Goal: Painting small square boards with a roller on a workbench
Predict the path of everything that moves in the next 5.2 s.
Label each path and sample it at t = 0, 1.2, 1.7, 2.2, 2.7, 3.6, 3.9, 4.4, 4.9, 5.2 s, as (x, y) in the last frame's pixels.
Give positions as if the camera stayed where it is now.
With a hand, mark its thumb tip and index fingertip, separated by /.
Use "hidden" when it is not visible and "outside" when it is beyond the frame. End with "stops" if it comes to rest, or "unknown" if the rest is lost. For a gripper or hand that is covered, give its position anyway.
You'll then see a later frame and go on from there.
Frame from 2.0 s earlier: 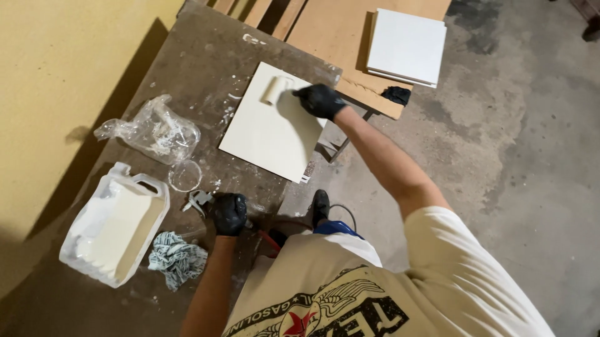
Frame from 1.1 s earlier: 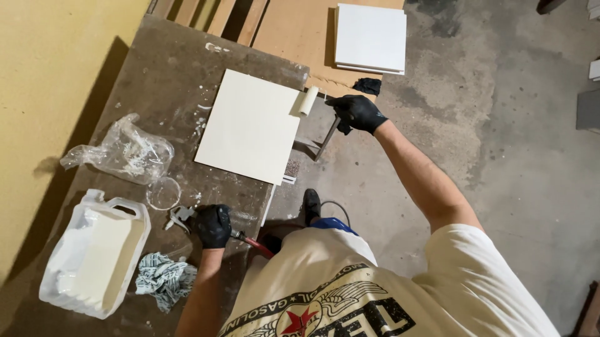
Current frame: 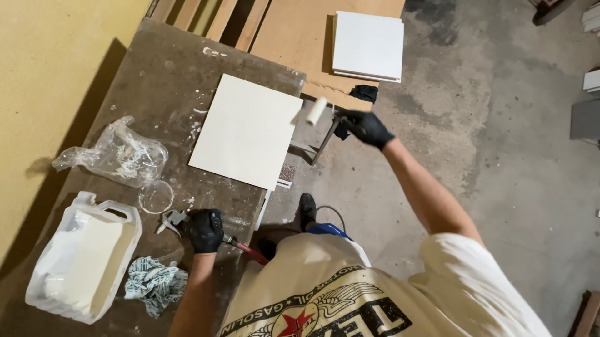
small paint roller: (320, 111) (140, 160) (135, 162) stops
white square board: (247, 131) (247, 131) (247, 131) (242, 133) (221, 156) outside outside outside outside outside
left hand: (214, 213)/(219, 214) (204, 301)/(200, 286) (235, 193)/(241, 188) (230, 172)/(232, 172) (201, 235)/(208, 228) outside outside outside outside outside
right hand: (340, 122)/(335, 116) (153, 184)/(161, 167) (268, 87)/(273, 93) (265, 79)/(261, 80) (239, 77)/(231, 82) outside outside outside outside outside

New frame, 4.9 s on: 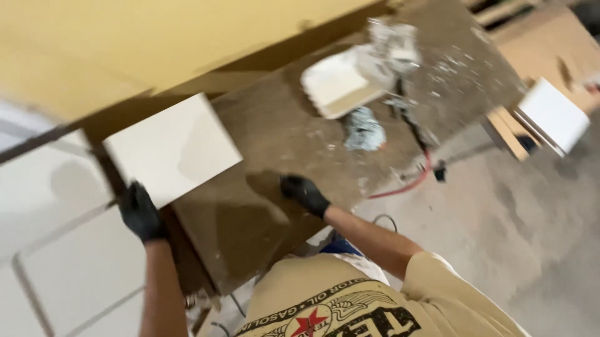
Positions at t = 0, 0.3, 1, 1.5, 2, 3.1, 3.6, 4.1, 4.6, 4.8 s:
white square board: (553, 115) (553, 115) (553, 115) (553, 115) (551, 112) (490, 102) (491, 94) (481, 91) stops
striped cleaning rag: (364, 129) (364, 129) (364, 129) (364, 129) (364, 129) (364, 129) (372, 125) (485, 115) (532, 81) (506, 88)
left hand: (141, 192)/(134, 185) (308, 212)/(314, 205) (472, 175)/(471, 177) (507, 117)/(503, 113) (514, 111)/(507, 111) (474, 137)/(461, 136) (364, 133)/(348, 118) (416, 126)/(414, 119) (459, 111)/(457, 85) (458, 120)/(443, 86)
right hand: (287, 188)/(281, 181) (365, 213)/(356, 213) (539, 237)/(526, 233) (590, 220)/(574, 215) outside (507, 123)/(502, 120) (514, 112)/(503, 131) (506, 112)/(501, 93) (494, 98)/(496, 93) (476, 100)/(476, 95)

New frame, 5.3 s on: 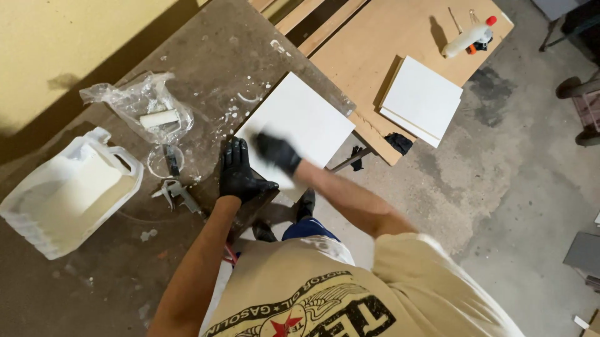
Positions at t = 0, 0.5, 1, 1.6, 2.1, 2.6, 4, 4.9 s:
striped cleaning rag: (262, 144) (269, 118) (298, 111) (320, 144) (279, 104) (248, 154) (328, 122) (298, 171)
left hand: (274, 186)/(243, 140) (267, 184)/(243, 139) (277, 189)/(242, 142) (275, 189)/(242, 142) (269, 182)/(237, 142) (271, 185)/(224, 147) (270, 182)/(237, 146) (268, 179)/(231, 143)
right hand: (272, 130)/(268, 120) (266, 116)/(263, 109) (286, 119)/(288, 107) (313, 154)/(310, 145) (269, 112)/(268, 102) (234, 151)/(231, 142) (321, 130)/(319, 122) (305, 153)/(303, 146)

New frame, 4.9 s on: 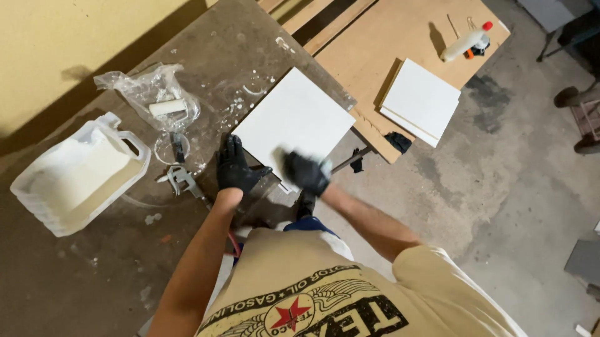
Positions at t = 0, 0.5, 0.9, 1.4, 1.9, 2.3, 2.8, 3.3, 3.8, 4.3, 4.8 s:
striped cleaning rag: (298, 166) (243, 217) (150, 247) (147, 240) stops
metal air blow gun with red hose: (185, 181) (185, 181) (186, 180) (282, 194) (336, 162) (340, 145) (360, 128) (361, 124) (357, 124) (350, 133) (341, 150)
left hand: (270, 171)/(235, 135) (245, 205)/(237, 196) (134, 236)/(109, 229) (270, 195)/(270, 188) (305, 151)/(289, 116) (314, 130)/(309, 96) (346, 130)/(353, 103) (336, 97)/(326, 68) (340, 102)/(331, 71) (330, 128)/(333, 95) (314, 130)/(299, 97)
right hand: (306, 148)/(304, 142) (250, 196)/(242, 185) (190, 195)/(195, 171) (272, 198)/(269, 199) (330, 164)/(336, 149) (333, 148)/(336, 145) (350, 138)/(354, 134) (355, 131)/(354, 129) (352, 132)/(352, 131) (346, 140)/(345, 137) (337, 155)/(337, 154)

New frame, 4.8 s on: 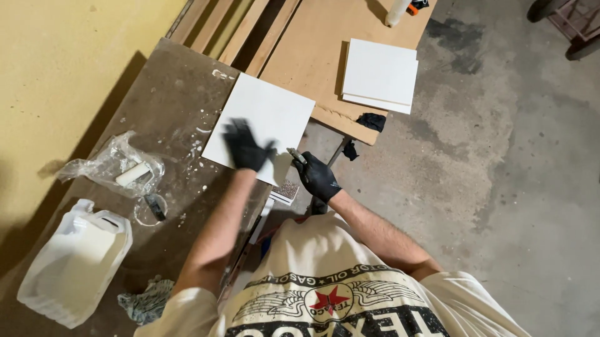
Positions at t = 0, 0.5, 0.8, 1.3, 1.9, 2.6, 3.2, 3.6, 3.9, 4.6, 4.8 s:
small paint roller: (136, 178) (136, 178) (136, 178) (136, 178) (136, 178) (136, 178) (139, 171) (150, 163) (150, 163) (177, 139) (157, 183)
metal air blow gun with red hose: (298, 157) (294, 174) (286, 178) (283, 147) (316, 131) (261, 178) (173, 224) (185, 213) (192, 222) (202, 229) (194, 228)
clear plastic bag: (117, 166) (117, 166) (117, 166) (117, 166) (117, 166) (117, 166) (117, 166) (117, 166) (128, 176) (125, 182) (125, 182)
left hand: (274, 143)/(247, 118) (274, 163)/(251, 138) (268, 169)/(237, 144) (257, 109)/(231, 90) (313, 145)/(303, 115) (276, 218)/(278, 204) (227, 255)/(214, 240) (216, 244)/(203, 234) (176, 198)/(165, 185) (182, 204)/(176, 203) (185, 221)/(184, 215)
right hand: (297, 163)/(299, 161) (290, 180)/(294, 175) (278, 182)/(283, 174) (280, 155)/(281, 152) (311, 143)/(311, 138) (263, 190)/(255, 170) (156, 207)/(162, 188) (175, 189)/(175, 183) (183, 188)/(178, 185) (207, 153)/(201, 156) (195, 206)/(183, 197)

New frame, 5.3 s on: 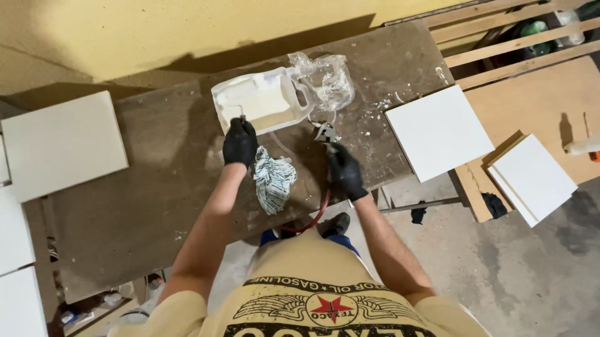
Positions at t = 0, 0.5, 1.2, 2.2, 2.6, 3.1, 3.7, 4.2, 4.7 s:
small paint roller: (232, 110) (239, 90) (240, 82) (243, 79) (244, 78) (245, 79) (246, 79) (247, 73) (254, 76)
left hand: (245, 131)/(240, 119) (253, 113)/(243, 106) (251, 109)/(241, 101) (251, 110)/(243, 100) (250, 106)/(242, 96) (250, 107)/(242, 97) (250, 104)/(242, 93) (251, 103)/(243, 93) (257, 108)/(253, 95)
right hand: (327, 156)/(331, 143) (347, 145)/(349, 141) stops

